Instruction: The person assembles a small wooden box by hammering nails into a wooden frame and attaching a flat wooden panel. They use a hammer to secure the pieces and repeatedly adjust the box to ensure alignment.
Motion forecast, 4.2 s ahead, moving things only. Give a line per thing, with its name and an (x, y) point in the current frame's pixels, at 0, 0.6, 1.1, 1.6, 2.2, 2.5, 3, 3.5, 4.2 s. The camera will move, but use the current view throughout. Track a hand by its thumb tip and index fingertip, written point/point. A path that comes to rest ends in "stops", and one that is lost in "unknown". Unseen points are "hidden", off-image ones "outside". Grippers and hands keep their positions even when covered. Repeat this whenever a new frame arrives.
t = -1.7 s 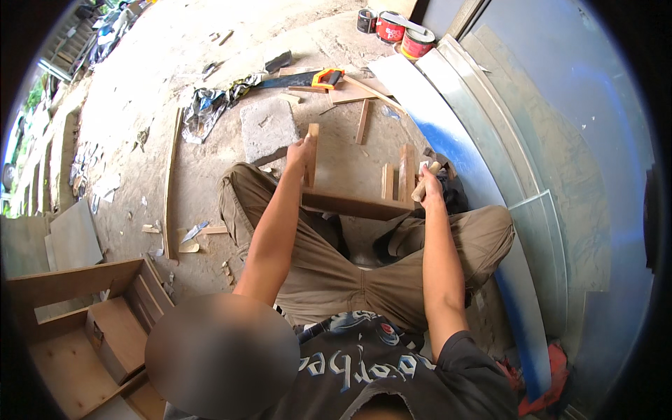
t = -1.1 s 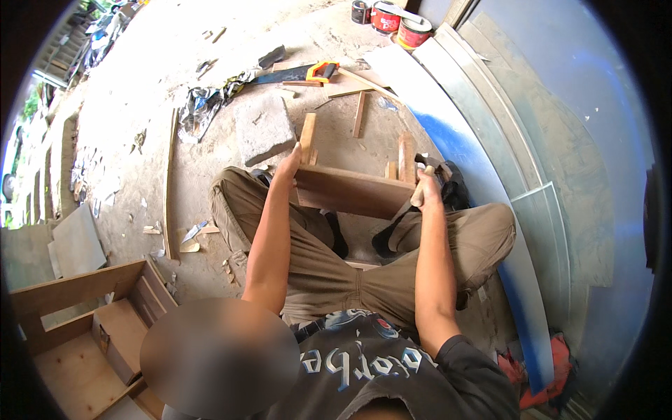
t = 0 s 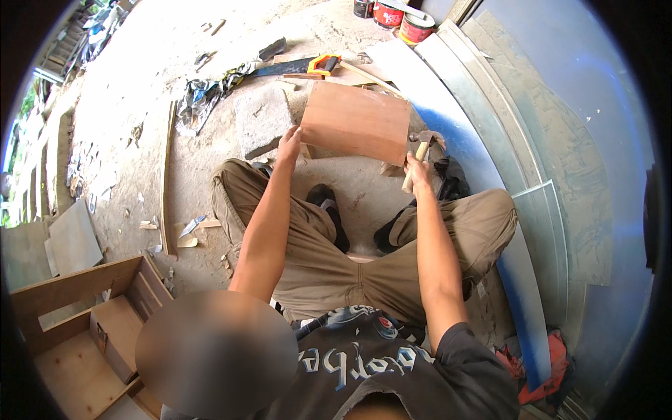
small wooden stool with brown plywood top: (355, 124) (351, 118) (350, 118) (350, 118) (350, 118) (350, 118) (350, 118) (355, 127) (340, 133)
claw hammer with wooden handle: (419, 157) (388, 123) (384, 138) (384, 137) (382, 121) (357, 63) (371, 109) hidden hidden
left hand: (301, 129)/(298, 128) (348, 125)/(332, 105) unknown
right hand: (407, 153)/(407, 160) (382, 135)/(398, 138) (378, 145)/(396, 147) (378, 145)/(395, 148) (376, 125)/(390, 129) (363, 71)/(372, 73) (371, 110)/(372, 104) (337, 93)/(336, 103) (329, 110)/(323, 100)

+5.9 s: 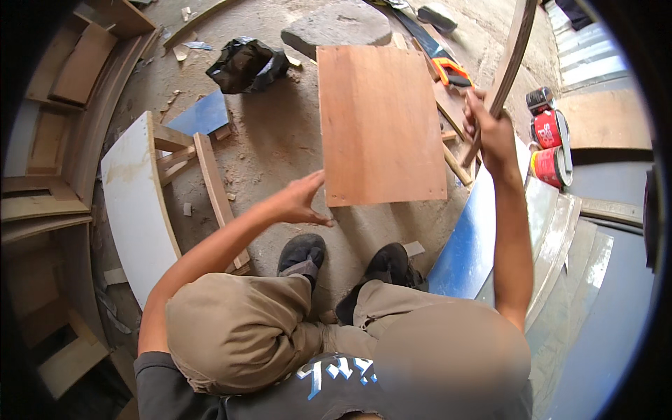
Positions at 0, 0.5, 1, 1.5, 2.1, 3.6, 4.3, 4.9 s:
small wooden stool with brown plywood top: (380, 126) (379, 111) (370, 72) (360, 95) (361, 99) (353, 109) stops
flat wooden strip: (504, 73) (487, 157) (513, 120) (470, 113) (411, 156) (345, 186) stops
left hand: (332, 211)/(330, 182) (340, 170)/(336, 149) (312, 31)/(321, 59) (290, 62)/(310, 76) (294, 131)/(305, 133) (299, 195)/(295, 184) (290, 194)/(293, 179) (300, 187)/(293, 176)
right hand: (469, 98)/(462, 96) (457, 170)/(448, 149) (508, 109)/(485, 87) (461, 102)/(440, 95) (421, 202)/(428, 196) (387, 192)/(380, 177) (386, 189)/(379, 176) (388, 196)/(384, 179)

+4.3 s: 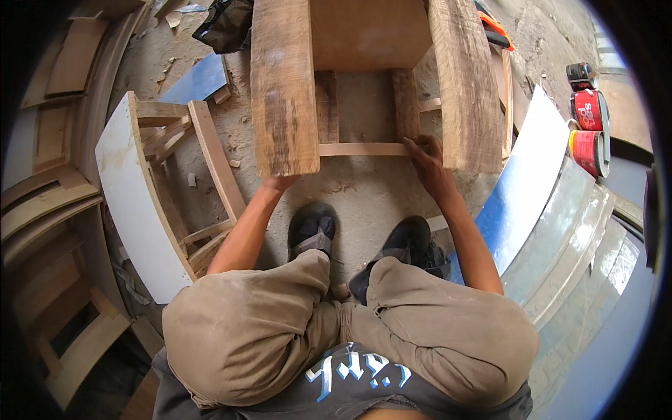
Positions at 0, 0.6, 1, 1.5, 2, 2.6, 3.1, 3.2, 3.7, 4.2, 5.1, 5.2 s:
small wooden stool with brown plywood top: (370, 65) (370, 65) (370, 65) (370, 65) (370, 65) (370, 65) (370, 65) (370, 65) (370, 65) (370, 65) (318, 20) (307, 20)
flat wooden strip: (364, 149) (368, 151) (367, 151) (368, 151) (369, 150) (369, 111) (365, 111) (367, 117) (371, 121) (371, 116) (381, 107) (379, 105)
left hand: (306, 155)/(309, 140) (315, 150)/(308, 137) (319, 152)/(304, 134) (316, 149)/(304, 133) (326, 148)/(313, 133) (318, 95)/(310, 93) (318, 78)/(308, 81) (314, 79)/(304, 80) (307, 77)/(301, 75) (310, 76)/(306, 77) (235, 47)/(262, 34) (226, 49)/(247, 36)
right hand: (415, 155)/(406, 140) (416, 163)/(412, 143) (395, 168)/(392, 142) (400, 163)/(401, 137) (395, 162)/(392, 142) (376, 136)/(380, 121) (373, 136)/(390, 109) (393, 157)/(409, 132) (414, 168)/(422, 150) (397, 154)/(419, 127) (414, 150)/(427, 132) (425, 157)/(435, 138)

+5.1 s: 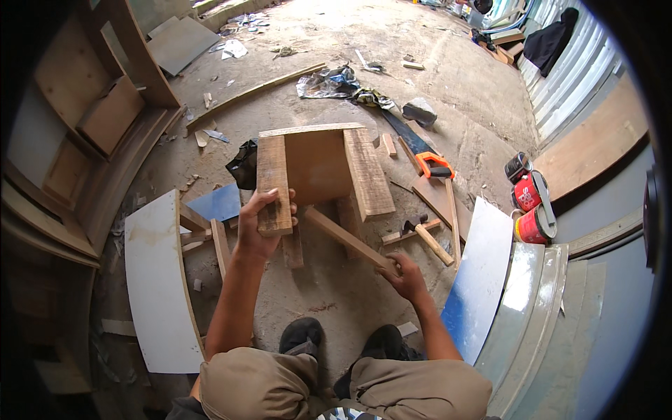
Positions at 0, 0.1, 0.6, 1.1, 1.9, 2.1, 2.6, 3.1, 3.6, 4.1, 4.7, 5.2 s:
small wooden stool with brown plywood top: (318, 181) (312, 179) (305, 187) (301, 190) stops
flat wooden strip: (355, 243) (353, 240) (340, 240) (321, 224) (318, 229) (316, 235) (330, 216) (330, 218) (335, 245) (345, 252) (355, 240) (359, 239)
left hand: (271, 191)/(285, 185) (263, 190)/(275, 184) (239, 191)/(269, 188) (244, 202)/(260, 211) (243, 201)/(258, 214) (240, 201)/(255, 215) (227, 194)/(250, 204) (241, 205)/(253, 206) (230, 216)/(254, 210) (240, 218)/(259, 216) (254, 229)/(269, 222) (252, 215)/(271, 222)
right hand: (380, 272)/(389, 257) (388, 274)/(395, 260) (391, 262)/(392, 244) (391, 231)/(386, 211) (374, 237)/(376, 221) (372, 243)/(375, 226) (387, 227)/(382, 205) (382, 228)/(375, 201) (370, 253)/(359, 229) (376, 257)/(377, 240) (394, 250)/(397, 234) (397, 252)/(400, 236)

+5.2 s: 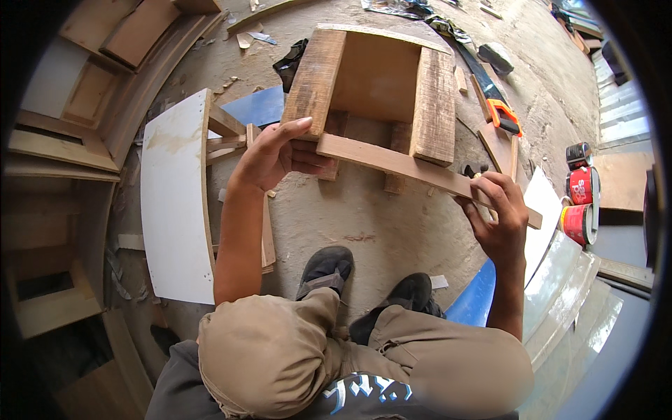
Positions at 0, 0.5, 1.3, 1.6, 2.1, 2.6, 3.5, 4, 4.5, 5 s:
small wooden stool with brown plywood top: (372, 100) (373, 99) (373, 99) (372, 96) (369, 103) (374, 110) (400, 123) (369, 154) (373, 168) (373, 168)
flat wooden strip: (428, 173) (399, 184) (414, 171) (443, 181) (523, 125) (469, 118) (518, 126) (508, 140) (402, 134) (411, 151)
left hand: (303, 118)/(324, 131) (284, 110)/(313, 98) (299, 117)/(313, 108) (278, 86)/(309, 93) (310, 95)/(317, 87) (308, 96)/(320, 95) (453, 161)/(452, 115) (464, 195)/(444, 149) (279, 84)/(288, 84) (311, 125)/(312, 136)
right hand: (466, 200)/(478, 184) (451, 220)/(459, 202) (452, 194)/(462, 178) (472, 198)/(477, 181) (534, 161)/(536, 159) (452, 122)/(457, 121) (513, 155)/(492, 148) (494, 143)/(481, 150) (436, 160)/(437, 140) (432, 162)/(429, 142)

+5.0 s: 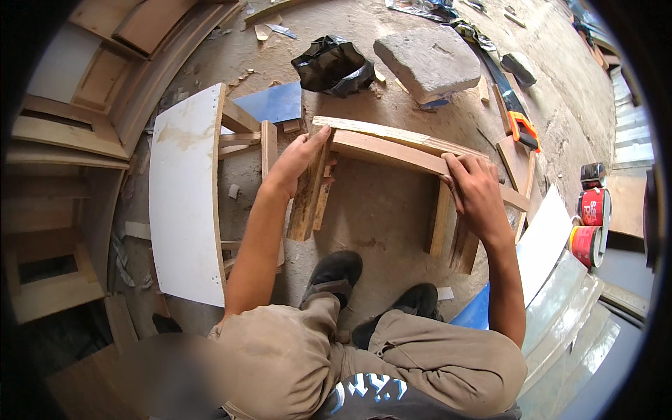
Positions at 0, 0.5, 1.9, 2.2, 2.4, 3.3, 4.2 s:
flat wooden strip: (430, 164) (424, 158) (427, 154) (433, 158) (430, 158) (429, 157) (407, 181)
left hand: (329, 128)/(329, 138) (326, 128)/(332, 135) (397, 162)/(413, 112) (401, 163)/(430, 134) (406, 165)/(429, 133) (403, 164)/(427, 142) (362, 139)/(359, 112)
right hand: (451, 177)/(450, 156) (445, 170)/(446, 150) (444, 169)/(451, 150) (447, 174)/(457, 153) (464, 176)/(473, 161) (487, 185)/(492, 172) (488, 210)/(490, 188)

